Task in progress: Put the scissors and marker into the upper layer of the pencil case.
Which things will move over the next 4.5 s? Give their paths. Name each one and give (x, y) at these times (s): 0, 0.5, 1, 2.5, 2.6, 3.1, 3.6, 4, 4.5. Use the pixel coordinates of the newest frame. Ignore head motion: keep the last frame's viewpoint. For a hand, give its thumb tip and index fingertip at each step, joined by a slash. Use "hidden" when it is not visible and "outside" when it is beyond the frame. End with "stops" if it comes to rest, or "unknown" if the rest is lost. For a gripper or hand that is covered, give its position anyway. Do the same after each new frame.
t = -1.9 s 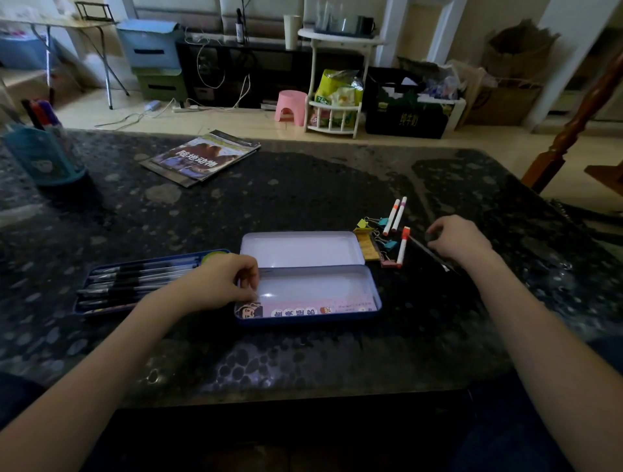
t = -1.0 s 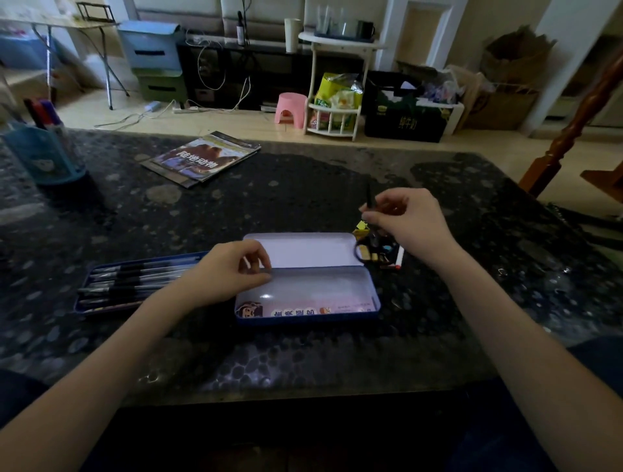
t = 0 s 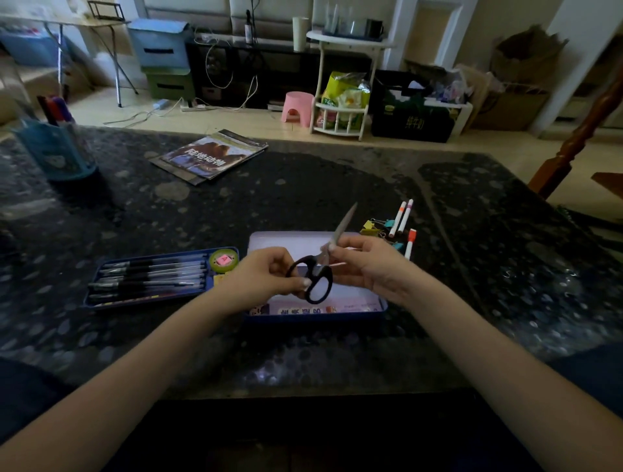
black-handled scissors: (321, 261) (321, 271) (336, 295) (341, 292) stops
left hand: (307, 283)/(295, 277) (286, 237)/(288, 233) (293, 294)/(297, 288) (286, 279)/(296, 278) (287, 276)/(295, 274) (290, 274)/(303, 269) (282, 277)/(300, 271) (279, 273)/(294, 270) (264, 260)/(275, 247)
right hand: (328, 248)/(321, 247) (317, 261)/(307, 260) (322, 290)/(327, 287) (402, 259)/(391, 254) (402, 259)/(392, 255) (406, 256)/(392, 252) (397, 259)/(392, 246) (386, 265)/(387, 250) (400, 276)/(394, 261)

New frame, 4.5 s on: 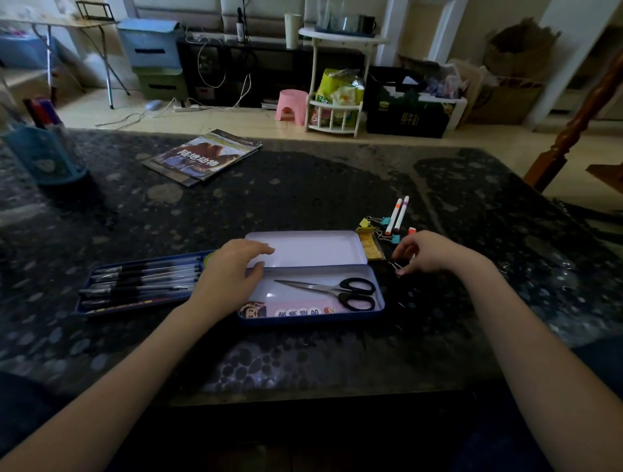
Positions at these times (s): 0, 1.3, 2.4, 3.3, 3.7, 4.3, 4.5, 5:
white marker with red cap: (412, 232) (410, 241) (298, 283) (284, 285) (274, 313) (268, 314) (268, 310) (274, 304)
left hand: (259, 262)/(270, 248) (264, 269)/(272, 259) (281, 270)/(285, 260) (274, 272)/(274, 263) (262, 301)/(270, 290) (263, 292)/(268, 289) (263, 287)/(265, 282) (267, 283)/(260, 278)
right hand: (397, 273)/(391, 258) (408, 249)/(410, 229) (318, 277)/(307, 268) (318, 272)/(312, 267) (307, 294)/(303, 291) (301, 296)/(295, 289) (308, 289)/(297, 286) (319, 281)/(313, 280)

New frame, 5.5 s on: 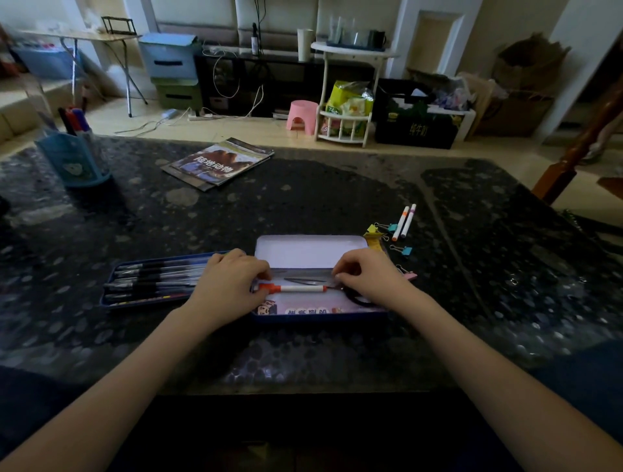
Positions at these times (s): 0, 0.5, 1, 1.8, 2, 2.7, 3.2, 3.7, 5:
white marker with pink band: (409, 220) (409, 220) (409, 213) (319, 248) (304, 273) (297, 288) stops
white marker with orange band: (400, 224) (400, 224) (400, 224) (400, 224) (400, 224) (400, 224) (391, 214) (393, 228) (294, 284)
left hand: (276, 284)/(273, 272) (266, 273)/(271, 269) (267, 271)/(272, 269) (275, 284)/(279, 279) (278, 288)/(278, 286) (277, 288)/(279, 283) (272, 282)/(276, 282) (272, 281)/(274, 282) (268, 274)/(275, 273)
right hand: (335, 273)/(331, 272) (418, 234)/(409, 224) (405, 233)/(408, 232) (354, 253)/(344, 248) (343, 270)/(328, 265) (324, 284)/(312, 286) (400, 232)/(389, 219) (413, 240)/(404, 238) (328, 281)/(314, 280)

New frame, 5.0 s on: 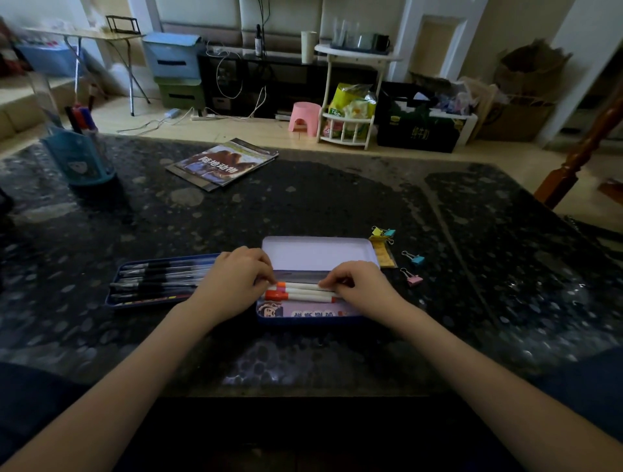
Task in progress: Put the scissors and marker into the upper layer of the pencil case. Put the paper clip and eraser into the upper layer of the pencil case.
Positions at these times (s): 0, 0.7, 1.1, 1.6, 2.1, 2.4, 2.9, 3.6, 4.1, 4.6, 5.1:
blue binder clip: (417, 259) (417, 259) (417, 259) (413, 260) (400, 251) (380, 257) (312, 284) (274, 303) (273, 304) (267, 303) (266, 303)
left hand: (274, 276)/(281, 275) (277, 281)/(291, 278) (274, 278)/(288, 276) (270, 274)/(280, 268) (271, 275)/(279, 269) (271, 273)/(280, 268) (308, 292)/(312, 271) (282, 309)/(283, 295) (276, 308)/(285, 294) (277, 305)/(283, 289) (276, 306)/(274, 294)
right hand: (334, 283)/(320, 282) (335, 291)/(330, 290) (348, 271)/(341, 271) (412, 261)/(406, 247) (399, 255)/(392, 246) (356, 263)/(357, 259) (321, 283)/(314, 271) (309, 295)/(307, 278) (379, 255)/(372, 247) (398, 281)/(401, 260) (360, 269)/(348, 263)

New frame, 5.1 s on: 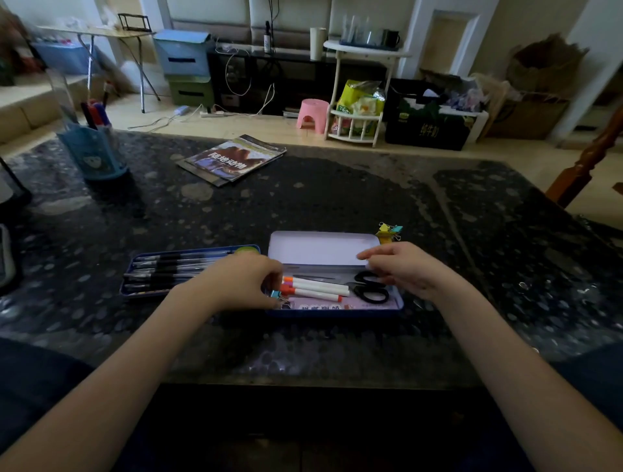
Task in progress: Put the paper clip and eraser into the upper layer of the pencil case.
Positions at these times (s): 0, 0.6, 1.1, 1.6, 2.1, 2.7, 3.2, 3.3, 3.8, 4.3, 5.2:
pink binder clip: hidden (327, 291) (323, 292) (308, 293) (293, 299) (287, 302) (291, 302) stops
teal binder clip: (396, 229) (396, 229) (396, 229) (396, 229) (396, 229) (396, 229) (396, 229) (396, 229) (395, 230) (405, 241) (323, 265)
left hand: (284, 298)/(282, 287) (282, 301)/(280, 290) (281, 300)/(274, 293) (296, 282)/(306, 266) (295, 288)/(298, 283) (278, 297)/(282, 294) (282, 300)/(286, 297) (284, 299)/(287, 297) (282, 294)/(286, 289) (284, 294)/(288, 291) (303, 269)/(311, 257)
right hand: (366, 263)/(355, 258) (326, 280)/(316, 273) (317, 276)/(321, 272) (307, 285)/(307, 276) (297, 295)/(293, 288) (284, 301)/(293, 296) (308, 264)/(307, 265) (349, 229)/(343, 227) (401, 235)/(388, 219) (408, 241)/(405, 234) (325, 262)/(318, 253)

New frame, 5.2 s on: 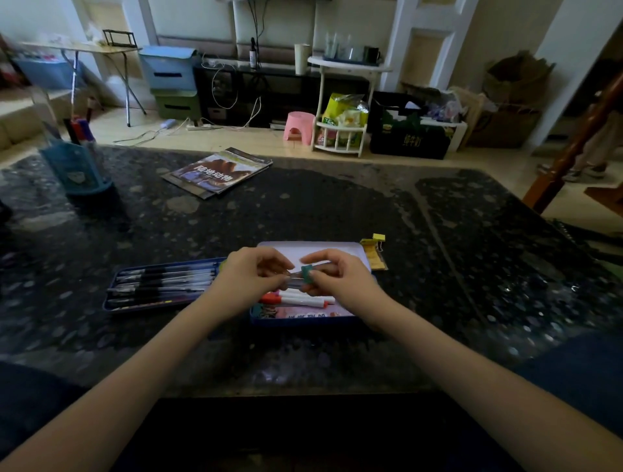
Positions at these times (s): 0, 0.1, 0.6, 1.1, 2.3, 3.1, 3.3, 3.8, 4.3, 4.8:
teal binder clip: (307, 273) (307, 274) (308, 300) (321, 311) (317, 311) (317, 311) (317, 311) (317, 311) hidden hidden
yellow binder clip: (379, 237) (379, 237) (379, 237) (379, 237) (377, 236) (307, 270) (302, 272) (294, 277) (295, 300) (297, 305)
left hand: (288, 278)/(295, 266) (289, 279)/(294, 271) (294, 291)/(296, 286) (290, 305)/(296, 305) (289, 303)/(297, 302) (303, 273)/(305, 258) (302, 276)/(305, 259) (301, 287)/(301, 269) (298, 308)/(303, 294) (296, 305)/(306, 295)
right hand: (310, 271)/(303, 262) (310, 271)/(307, 260) (305, 289)/(309, 290) (313, 300)/(318, 301) (390, 242)/(377, 231) (316, 274)/(304, 258) (310, 275)/(306, 263) (305, 287)/(301, 272) (311, 304)/(311, 277) (309, 308)/(309, 282)

